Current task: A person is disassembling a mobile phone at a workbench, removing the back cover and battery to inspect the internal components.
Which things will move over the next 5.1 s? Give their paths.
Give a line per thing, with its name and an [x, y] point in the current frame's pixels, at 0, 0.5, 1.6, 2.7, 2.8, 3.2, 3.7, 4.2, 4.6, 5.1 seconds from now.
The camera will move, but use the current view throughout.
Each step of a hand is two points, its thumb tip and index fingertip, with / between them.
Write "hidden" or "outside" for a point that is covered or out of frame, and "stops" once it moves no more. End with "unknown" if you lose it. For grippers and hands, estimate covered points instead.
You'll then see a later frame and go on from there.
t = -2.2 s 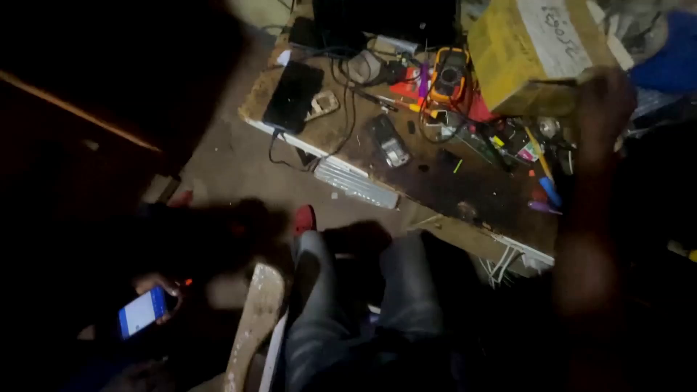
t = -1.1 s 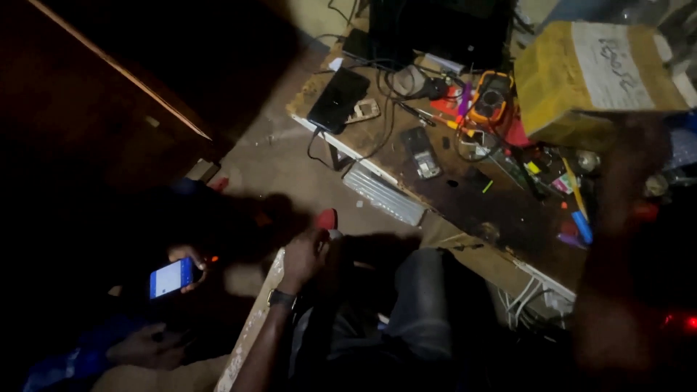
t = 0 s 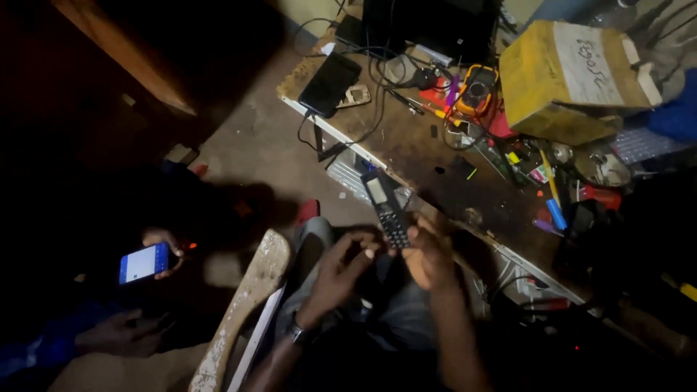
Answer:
black keypad phone body: [387, 210] [365, 233] [350, 239] [376, 241] [370, 240] [368, 240] [364, 234] [360, 235] [360, 237] [366, 245]
left hand: [374, 250]/[373, 236] [360, 259]/[363, 243] [361, 268]/[366, 231] [394, 268]/[382, 247] [389, 264]/[380, 238] [381, 260]/[375, 242] [380, 258]/[373, 231] [378, 260]/[372, 225] [380, 267]/[370, 222] [383, 277]/[371, 227]
right hand: [409, 227]/[398, 217] [368, 279]/[391, 246] [371, 288]/[370, 268] [404, 295]/[400, 272] [399, 294]/[394, 269] [392, 290]/[384, 264] [391, 283]/[383, 261] [390, 280]/[382, 257] [387, 281]/[381, 262] [391, 276]/[386, 254]

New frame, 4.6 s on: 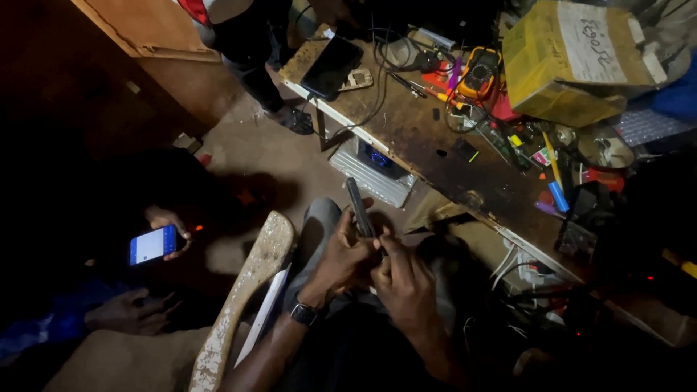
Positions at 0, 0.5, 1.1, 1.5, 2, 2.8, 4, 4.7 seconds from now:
black keypad phone body: [363, 218] [368, 227] [376, 231] [374, 234] [351, 219] [343, 222] [350, 224] [350, 227]
black phone front cover with keypad: hidden hidden hidden hidden [350, 218] [354, 218] [379, 215] [376, 219]
left hand: [381, 244]/[372, 202] [385, 255]/[373, 207] [389, 264]/[380, 209] [388, 261]/[382, 215] [358, 245]/[374, 197] [323, 218]/[366, 202] [323, 217]/[367, 211] [323, 219]/[366, 214]
right hand: [389, 257]/[383, 238] [393, 253]/[388, 231] [388, 247]/[384, 192] [392, 233]/[381, 193] [360, 257]/[376, 225] [370, 250]/[372, 221] [413, 245]/[397, 246] [411, 247]/[394, 251]

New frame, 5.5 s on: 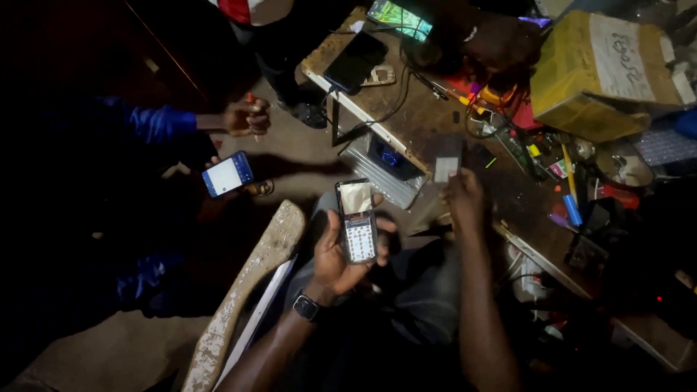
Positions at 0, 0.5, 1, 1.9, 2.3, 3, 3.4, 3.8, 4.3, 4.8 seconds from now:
black keypad phone body: [357, 221] [355, 222] [366, 229] [367, 232] [368, 232] [364, 237] [363, 240] [363, 242] [366, 243] [368, 248]
black phone front cover with keypad: [448, 159] [443, 142] stops
small silvery phone display panel: [355, 198] [352, 199] [364, 205] [365, 208] [366, 207] [360, 212] [359, 215] [360, 217] [363, 220] [373, 223]
left hand: [326, 207]/[385, 216] [323, 208]/[385, 211] [335, 216]/[392, 207] [336, 223]/[393, 225] [339, 222]/[395, 234] [362, 216]/[368, 210] [362, 215]/[368, 212] [359, 217]/[366, 214] [332, 213]/[376, 221] [338, 212]/[377, 214]
right hand: [454, 174]/[454, 172] [444, 168]/[455, 160] [407, 246]/[406, 244] [381, 263]/[380, 253] [383, 262]/[382, 246] [377, 265]/[376, 258] [375, 267]/[375, 259] [376, 267]/[374, 259] [364, 251]/[375, 231] [379, 232]/[383, 209]

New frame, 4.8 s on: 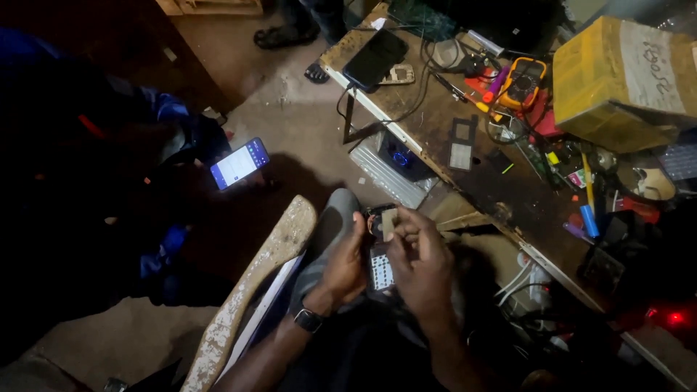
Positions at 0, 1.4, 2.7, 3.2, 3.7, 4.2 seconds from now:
small silvery phone display panel: [389, 223] [404, 226] [392, 229] [387, 230] [394, 231] [395, 232]
left hand: [353, 210]/[391, 214] [370, 214]/[396, 224] [361, 210]/[382, 225] [351, 211]/[374, 223] [356, 212]/[381, 223] [360, 215]/[384, 220]
right hand: [394, 232]/[400, 210] [385, 238]/[385, 221] [374, 234]/[378, 218] [369, 231]/[373, 220] [381, 233]/[381, 226] [381, 230]/[383, 224]

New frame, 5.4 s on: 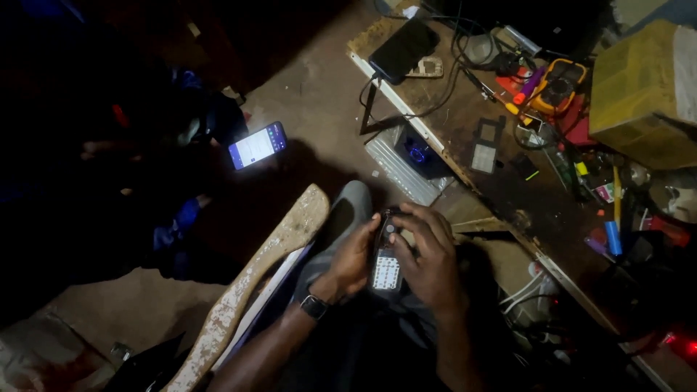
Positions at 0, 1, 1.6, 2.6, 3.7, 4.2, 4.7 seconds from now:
black keypad phone body: [388, 249] [383, 250] [370, 248] [354, 255] [331, 238] [334, 239] [343, 246]
small silvery phone display panel: [408, 235] hidden [391, 227] [365, 226] [339, 209] [342, 209] [347, 211]
small oval phone speaker: [390, 229] [385, 227] [368, 219] [345, 225] hidden hidden hidden
left hand: [379, 215]/[396, 226] [373, 214]/[390, 222] [372, 222]/[375, 226] [354, 230]/[358, 225] [322, 213]/[331, 207] [327, 216]/[337, 210] [321, 208]/[343, 200]
right hand: [390, 232]/[393, 218] [389, 230]/[391, 216] [373, 229]/[380, 210] [420, 147]/[421, 170] [365, 242]/[372, 256] [363, 204]/[366, 219] [336, 231]/[337, 222]

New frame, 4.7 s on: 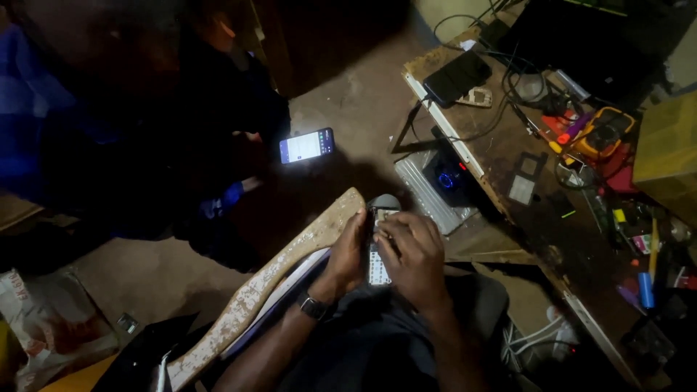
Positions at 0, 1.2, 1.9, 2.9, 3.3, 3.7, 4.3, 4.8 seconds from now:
black keypad phone body: [380, 248] [386, 248] [388, 253] [395, 256] [395, 259] stops
small silvery phone display panel: [387, 217] [399, 225] hidden [383, 214] stops
small oval phone speaker: hidden [385, 225] [387, 229] [395, 230] [395, 233] [397, 234] stops
left hand: [364, 209]/[383, 206] [362, 215]/[388, 220] [376, 218]/[398, 230] [381, 221]/[400, 232] [381, 226]/[402, 235] [380, 230]/[394, 240] [391, 235]/[403, 245] [388, 232]/[401, 247]
right hand: [378, 231]/[381, 223] [401, 226]/[406, 217] [415, 229]/[410, 219] [405, 236]/[411, 236] [411, 238]/[414, 237] [417, 251]/[411, 243] [407, 241]/[412, 243] [407, 244]/[413, 240]

